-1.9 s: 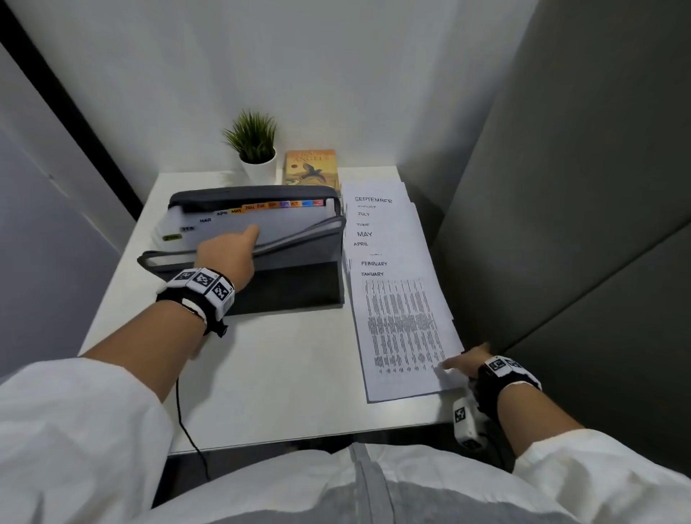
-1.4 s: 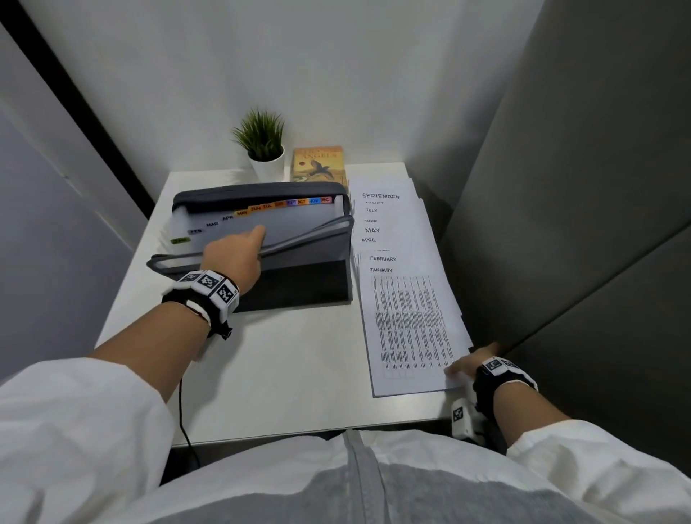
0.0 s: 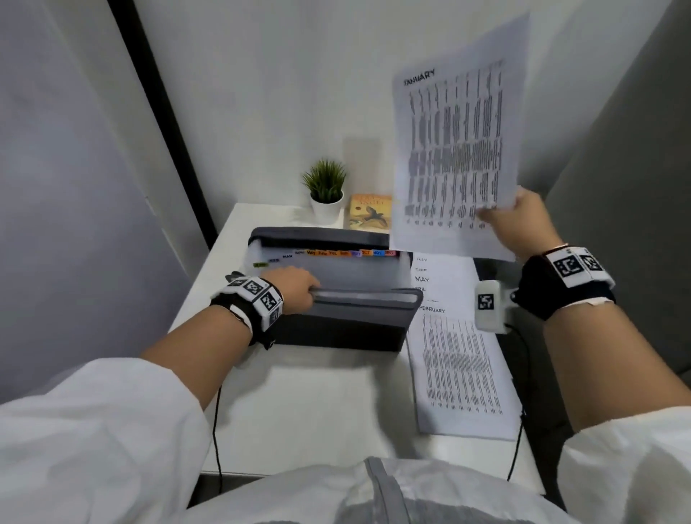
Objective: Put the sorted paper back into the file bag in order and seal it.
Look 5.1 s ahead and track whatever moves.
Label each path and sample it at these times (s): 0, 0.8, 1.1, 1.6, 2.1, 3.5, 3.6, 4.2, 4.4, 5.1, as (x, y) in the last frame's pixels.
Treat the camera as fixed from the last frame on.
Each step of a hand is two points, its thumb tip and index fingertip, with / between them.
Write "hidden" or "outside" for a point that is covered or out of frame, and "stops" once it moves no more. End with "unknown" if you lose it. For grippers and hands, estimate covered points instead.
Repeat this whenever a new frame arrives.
gray accordion file bag: (329, 292) (323, 306) (321, 308) (322, 307) (325, 302) (321, 292) (321, 292) (328, 292) stops
January printed paper: (457, 149) (334, 229) (332, 236) (330, 229) (333, 228) (318, 277) (318, 277) hidden hidden hidden
left hand: (306, 294)/(311, 302) (285, 284)/(272, 282) (285, 282)/(274, 280) (284, 280)/(269, 273) (288, 273)/(275, 261) (281, 284)/(273, 278) (280, 283)/(271, 279) (322, 288)/(324, 267) (325, 288)/(323, 284) (326, 286)/(322, 283)
right hand: (476, 208)/(476, 198) (395, 229)/(387, 231) (389, 228)/(379, 234) (389, 216)/(378, 222) (386, 210)/(380, 216) (354, 265)/(358, 266) (352, 268)/(357, 266) (354, 254)/(363, 277) (378, 239)/(373, 257) (482, 422)/(535, 413)

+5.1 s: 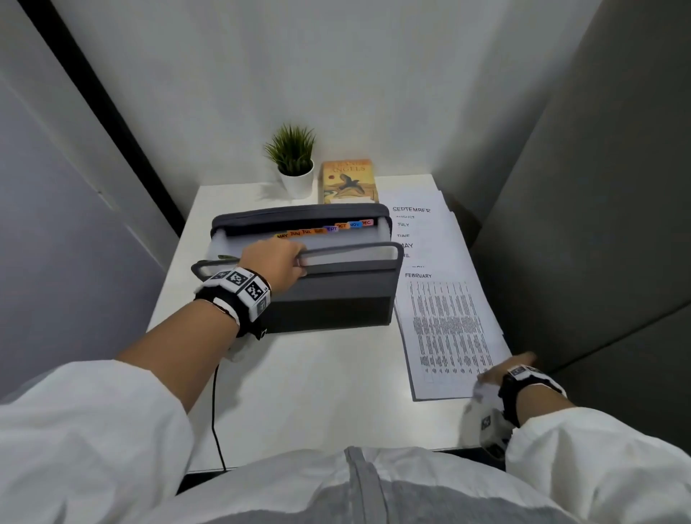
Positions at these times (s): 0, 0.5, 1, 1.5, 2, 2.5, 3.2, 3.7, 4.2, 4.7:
gray accordion file bag: (308, 270) (309, 269) (308, 267) (307, 270) (312, 275) (313, 278) (313, 287) (310, 285) (300, 270) (302, 268)
February printed paper: (447, 330) (450, 329) (436, 321) (436, 189) (332, 162) (297, 140) (297, 187) (294, 195) (290, 249) hidden
left hand: (305, 266)/(300, 263) (305, 267)/(302, 260) (292, 269)/(298, 269) (281, 274)/(312, 258) (279, 277)/(314, 260) (295, 269)/(291, 269) (289, 267)/(273, 269) (281, 263)/(252, 258) (273, 263)/(251, 249) (277, 262)/(258, 249)
right hand: (478, 379)/(529, 364) (479, 369)/(501, 358) (475, 337)/(473, 332) (482, 175)/(479, 178) (377, 176)/(382, 165) (356, 178)/(365, 163) (367, 190)/(369, 186) (364, 181)/(358, 186) (329, 229)/(325, 228) (324, 231)/(336, 248)

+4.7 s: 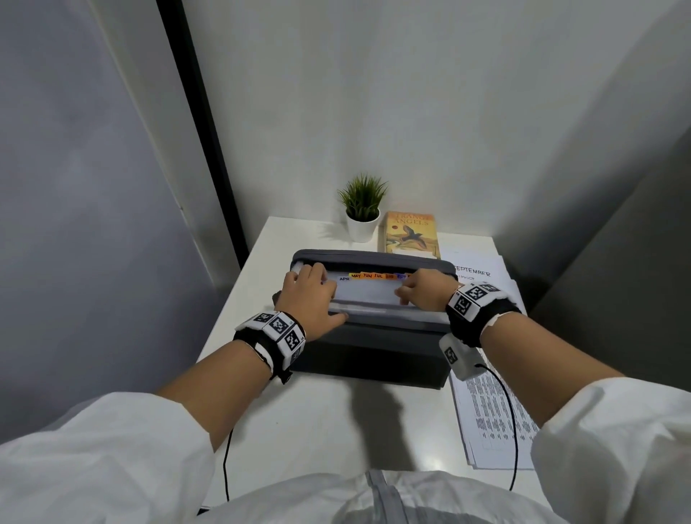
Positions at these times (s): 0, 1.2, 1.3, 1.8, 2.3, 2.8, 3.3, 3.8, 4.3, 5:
gray accordion file bag: (369, 321) (373, 316) (373, 316) (376, 317) (377, 319) (382, 331) (380, 337) (378, 323) (378, 322) (378, 317)
March printed paper: (491, 408) (491, 408) (516, 394) (511, 387) (539, 263) (397, 220) (393, 261) (381, 299) hidden hidden
left hand: (347, 311)/(329, 295) (358, 309)/(359, 303) (357, 311)/(358, 304) (359, 317)/(357, 315) (366, 321)/(360, 315) (372, 321)/(364, 300) (353, 315)/(333, 304) (351, 312)/(336, 306) (365, 317)/(369, 290) (370, 309)/(367, 306)
right hand: (397, 288)/(406, 306) (550, 456)/(578, 443) (548, 447)/(563, 430) (521, 416)/(528, 414) (559, 283)/(553, 284) (444, 246)/(444, 242) (434, 254)/(430, 254) (407, 285)/(407, 288) (410, 296)/(405, 306) (546, 428)/(584, 417)

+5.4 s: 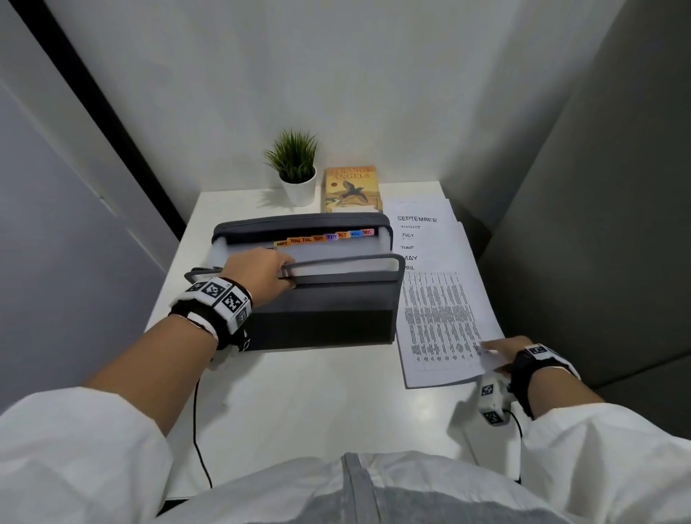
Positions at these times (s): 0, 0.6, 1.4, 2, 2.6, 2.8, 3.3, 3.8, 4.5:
gray accordion file bag: (304, 282) (307, 281) (310, 293) (309, 301) (304, 290) (304, 288) stops
April printed paper: (443, 320) (440, 311) (286, 142) (287, 211) (279, 254) (280, 260) hidden hidden hidden
May printed paper: (428, 257) (428, 257) (428, 257) (428, 257) (428, 257) (428, 257) (428, 257) (428, 257) (440, 308)
left hand: (296, 278)/(290, 277) (295, 278)/(289, 275) (301, 290)/(289, 283) (288, 283)/(271, 268) (282, 286)/(266, 272) (279, 287)/(268, 268) (282, 285)/(268, 271) (305, 282)/(303, 265) (303, 277)/(302, 268)
right hand: (482, 345)/(491, 349) (475, 329)/(479, 322) (360, 183)/(362, 184) (355, 203)/(359, 204) (340, 244)/(338, 244) (337, 249)/(335, 249) (340, 254)/(339, 261) (381, 228)/(368, 228) (483, 337)/(495, 342)

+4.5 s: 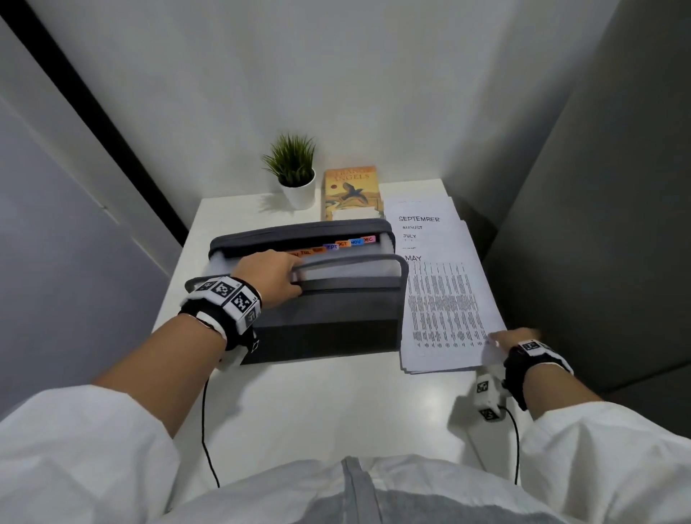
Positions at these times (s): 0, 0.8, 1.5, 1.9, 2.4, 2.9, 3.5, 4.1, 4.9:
gray accordion file bag: (307, 292) (310, 293) (319, 304) (321, 310) (312, 300) (310, 301) (310, 301) (312, 297) (314, 277)
May printed paper: (445, 309) (441, 297) (277, 163) (300, 226) (300, 268) (301, 276) hidden hidden hidden
June printed paper: (400, 337) (400, 337) (400, 337) (400, 337) (400, 337) (400, 337) (400, 337) (400, 337) (448, 280)
left hand: (302, 284)/(301, 275) (305, 288)/(297, 281) (312, 301)/(306, 299) (290, 293)/(269, 276) (278, 301)/(261, 282) (277, 303)/(264, 287) (280, 302)/(276, 259) (312, 292)/(306, 275) (312, 275)/(303, 265)
right hand: (490, 339)/(503, 344) (464, 300)/(478, 298) (358, 195)/(363, 195) (364, 212)/(365, 213) (351, 244)/(352, 250) (355, 258)/(347, 263) (347, 259)/(333, 266) (424, 228)/(411, 229) (481, 323)/(491, 323)

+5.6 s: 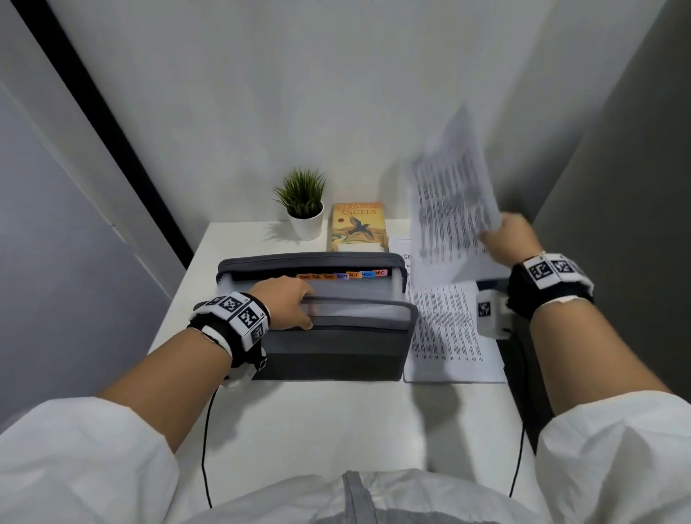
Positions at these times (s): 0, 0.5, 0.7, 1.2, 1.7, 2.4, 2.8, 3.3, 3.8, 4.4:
June printed paper: (451, 205) (219, 220) (221, 247) (215, 276) (233, 300) hidden hidden hidden hidden hidden
July printed paper: (447, 326) (447, 326) (447, 326) (447, 326) (447, 326) (447, 326) (447, 326) (447, 326) (443, 318) (438, 311)
left hand: (312, 324)/(305, 313) (313, 326)/(309, 313) (297, 315)/(289, 296) (283, 316)/(267, 302) (279, 319)/(272, 303) (274, 323)/(269, 301) (303, 318)/(302, 291) (306, 320)/(307, 298) (306, 314)/(305, 298) (307, 313)/(306, 298)
right hand: (482, 233)/(480, 233) (364, 233)/(361, 233) (368, 236)/(369, 244) (349, 258)/(346, 258) (354, 284)/(345, 285) (347, 284)/(334, 280) (348, 289)/(343, 293) (434, 277)/(435, 275) (488, 359)/(496, 363) (459, 329)/(469, 334)

